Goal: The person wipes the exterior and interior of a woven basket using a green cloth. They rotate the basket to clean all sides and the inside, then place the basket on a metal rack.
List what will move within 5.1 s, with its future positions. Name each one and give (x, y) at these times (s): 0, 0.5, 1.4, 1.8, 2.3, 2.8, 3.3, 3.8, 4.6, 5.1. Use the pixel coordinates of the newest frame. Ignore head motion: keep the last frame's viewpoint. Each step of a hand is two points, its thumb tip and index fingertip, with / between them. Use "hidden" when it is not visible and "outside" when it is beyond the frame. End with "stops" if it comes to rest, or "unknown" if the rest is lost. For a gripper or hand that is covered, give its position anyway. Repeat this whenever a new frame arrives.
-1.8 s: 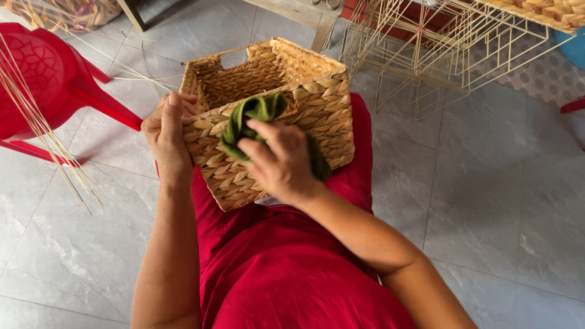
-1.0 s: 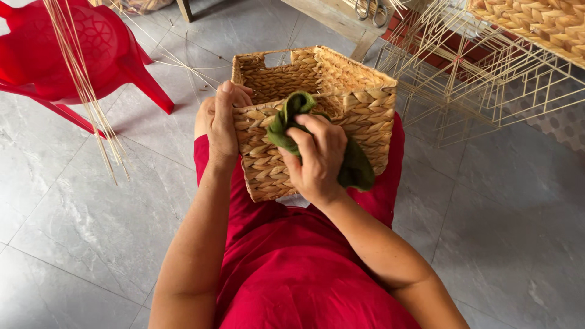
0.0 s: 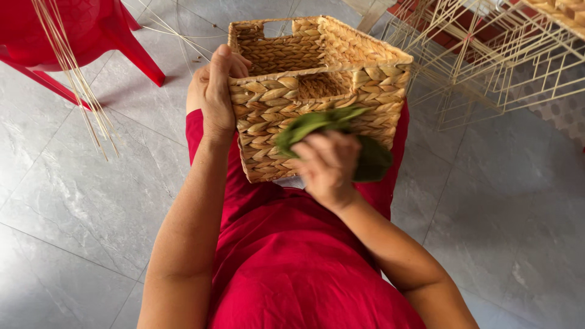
woven rectangular basket: (318, 96) (318, 94) (314, 95) (311, 98) (306, 94) (306, 101) (313, 91) (313, 93) (316, 94) (321, 83)
green cloth: (331, 135) (323, 141) (300, 132) (398, 108) (379, 89) (324, 111) (304, 113) (319, 138) (383, 119) (285, 139)
left hand: (221, 49)/(238, 83) (225, 49)/(240, 82) (214, 50)/(236, 84) (216, 50)/(236, 87) (212, 49)/(236, 84) (209, 54)/(232, 87) (211, 45)/(233, 81) (215, 47)/(237, 80) (214, 49)/(236, 81) (219, 40)/(240, 76)
right hand: (293, 157)/(295, 144) (307, 171)/(306, 163) (276, 169)/(275, 158) (377, 113)/(394, 108) (375, 79)/(389, 73) (280, 119)/(285, 101) (282, 143)/(275, 137) (286, 162)/(279, 153) (367, 131)/(372, 121) (265, 167)/(256, 157)

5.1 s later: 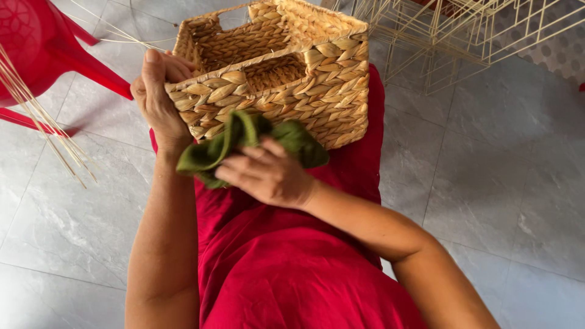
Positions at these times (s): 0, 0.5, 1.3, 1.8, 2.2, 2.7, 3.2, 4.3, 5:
woven rectangular basket: (272, 78) (264, 93) (260, 90) (256, 95) (252, 93) (253, 91) (258, 91) (254, 98) (250, 109)
green cloth: (247, 144) (337, 86) (328, 72) (237, 92) (230, 108) (230, 134) (246, 139) (336, 105) (347, 125)
left hand: (146, 54)/(183, 87) (145, 59)/(181, 92) (136, 60)/(173, 89) (139, 65)/(176, 89) (146, 67)/(181, 91) (144, 68)/(180, 92) (147, 67)/(182, 91) (133, 66)/(167, 96) (243, 67)/(227, 48)
right hand: (232, 177)/(218, 169) (308, 109)/(313, 95) (303, 97)/(308, 82) (224, 122)/(205, 112) (207, 140)/(193, 134) (203, 169)/(192, 161) (223, 183)/(209, 171) (324, 110)/(331, 103) (358, 84)/(350, 80)

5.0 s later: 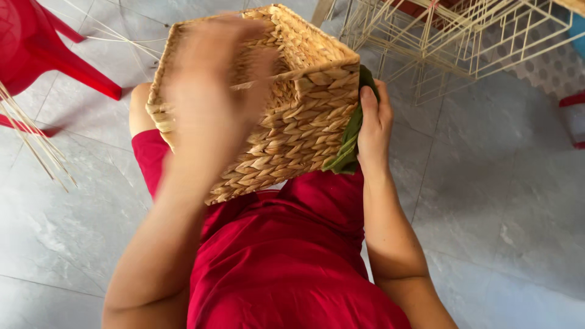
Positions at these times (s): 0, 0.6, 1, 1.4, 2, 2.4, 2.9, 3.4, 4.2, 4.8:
woven rectangular basket: (261, 105) (245, 110) (281, 96) (272, 88) (265, 87) (255, 83) (268, 86) (262, 84) (266, 80) (270, 83)
green cloth: (355, 128) (377, 130) (372, 131) (393, 95) (375, 114) (336, 57) (204, 67) (328, 57) (213, 102) (314, 106)
left hand: (265, 61)/(251, 42) (163, 54)/(170, 73) (162, 42)/(176, 66) (139, 42)/(164, 65) (156, 42)/(171, 58) (162, 36)/(175, 48) (155, 35)/(169, 46) (155, 36)/(173, 50) (150, 31)/(169, 47) (157, 39)/(171, 52)
right hand: (369, 89)/(360, 84) (407, 95)/(399, 85) (400, 97)/(390, 93) (432, 72)/(412, 64) (390, 78)/(392, 75) (338, 57)/(354, 35) (183, 103)/(174, 77) (327, 79)/(323, 66) (205, 141)/(192, 121) (300, 135)/(299, 124)

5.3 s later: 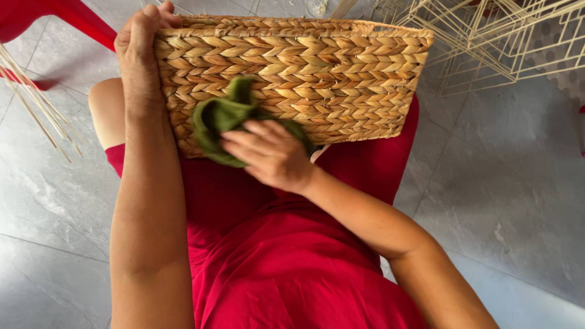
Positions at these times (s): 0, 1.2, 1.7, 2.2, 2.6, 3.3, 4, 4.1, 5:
woven rectangular basket: (291, 84) (281, 91) (291, 88) (269, 92) (272, 93) (288, 81) (286, 83) (287, 84) (279, 84)
green cloth: (236, 123) (403, 77) (233, 73) (348, 69) (375, 89) (247, 104) (265, 85) (217, 76) (382, 75)
left hand: (148, 10)/(172, 28) (146, 16)/(168, 35) (141, 9)/(170, 19) (138, 21)/(165, 38) (148, 15)/(172, 31) (140, 1)/(170, 28) stops
right hand: (242, 157)/(228, 146) (403, 89)/(403, 58) (202, 109)/(179, 77) (338, 94)/(333, 80) (351, 109)/(350, 93) (249, 143)/(233, 132) (237, 115)/(228, 90) (193, 117)/(172, 84) (361, 92)/(366, 68)

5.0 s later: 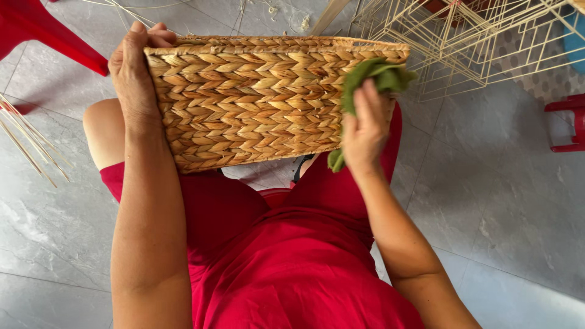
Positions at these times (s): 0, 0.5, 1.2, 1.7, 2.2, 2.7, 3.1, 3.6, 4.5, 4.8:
woven rectangular basket: (274, 101) (276, 102) (279, 99) (274, 102) (275, 97) (286, 89) (288, 89) (290, 89) (290, 86) (286, 86)
green cloth: (371, 90) (380, 101) (207, 123) (397, 135) (400, 132) (424, 88) (417, 71) (295, 62) (247, 71) (232, 47)
left hand: (136, 27)/(166, 48) (137, 25)/(167, 46) (129, 24)/(161, 43) (133, 38)/(154, 36) (109, 27)/(148, 34) outside/(162, 14) (190, 75)/(170, 26) (163, 37)/(176, 22) (123, 28)/(168, 14) (124, 34)/(171, 24)
right hand: (353, 105)/(356, 83) (375, 124)/(369, 108) (197, 164)/(171, 145) (402, 120)/(409, 106) (402, 114)/(408, 97) (432, 61)/(435, 47) (435, 43)/(440, 32) (250, 75)/(251, 50) (203, 93)/(193, 65) (242, 62)/(228, 50)

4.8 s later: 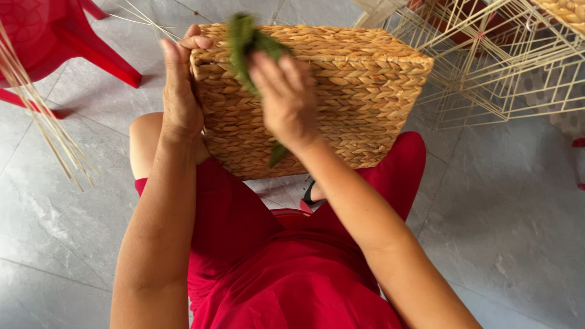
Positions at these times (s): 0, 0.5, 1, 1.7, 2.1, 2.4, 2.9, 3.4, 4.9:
green cloth: (258, 62) (404, 64) (288, 88) (268, 117) (387, 99) (343, 118) (313, 116) (348, 126) (284, 129)
left hand: (163, 48)/(204, 40) (192, 48)/(207, 40) (195, 51)/(206, 31) (197, 40)/(203, 17) (201, 41)/(204, 17) (199, 39)/(201, 13) (202, 41)/(197, 14) (193, 37)/(198, 13) (212, 62)/(194, 29)
right hand: (266, 76)/(254, 65) (379, 73)/(390, 49) (287, 107)/(271, 98) (225, 134)/(218, 107) (362, 117)/(366, 101) (308, 129)/(310, 114) (299, 144)/(294, 131) (300, 138)/(318, 114) (277, 158)/(266, 145)

